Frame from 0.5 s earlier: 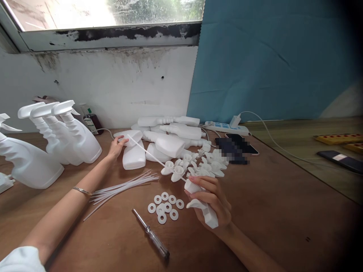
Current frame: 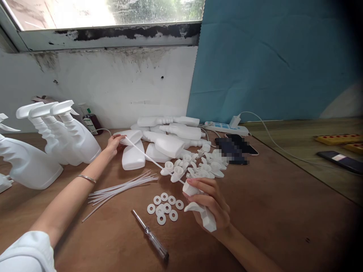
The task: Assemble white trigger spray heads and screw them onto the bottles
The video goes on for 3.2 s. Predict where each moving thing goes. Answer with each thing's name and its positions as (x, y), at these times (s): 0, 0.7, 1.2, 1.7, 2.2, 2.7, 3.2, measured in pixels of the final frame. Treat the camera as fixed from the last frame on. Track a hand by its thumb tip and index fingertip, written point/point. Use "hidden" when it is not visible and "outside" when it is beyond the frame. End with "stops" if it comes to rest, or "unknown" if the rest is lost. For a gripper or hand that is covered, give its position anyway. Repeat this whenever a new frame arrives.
white plastic bottle: (129, 137) (138, 143) stops
white trigger spray head with dip tube: (199, 203) (196, 208) (194, 210) (193, 212) (193, 215) (178, 219) (167, 237)
left hand: (127, 136)/(122, 135) (135, 141)/(134, 138) (141, 147)/(141, 140) (165, 165)/(173, 147) (164, 161)/(169, 141) (160, 227)/(168, 199) (151, 227)/(149, 227)
right hand: (190, 196)/(190, 200) (188, 198)/(187, 204) (187, 201)/(185, 205) (187, 203)/(185, 209) (188, 203)/(186, 210) (168, 223)/(166, 209) (156, 234)/(152, 223)

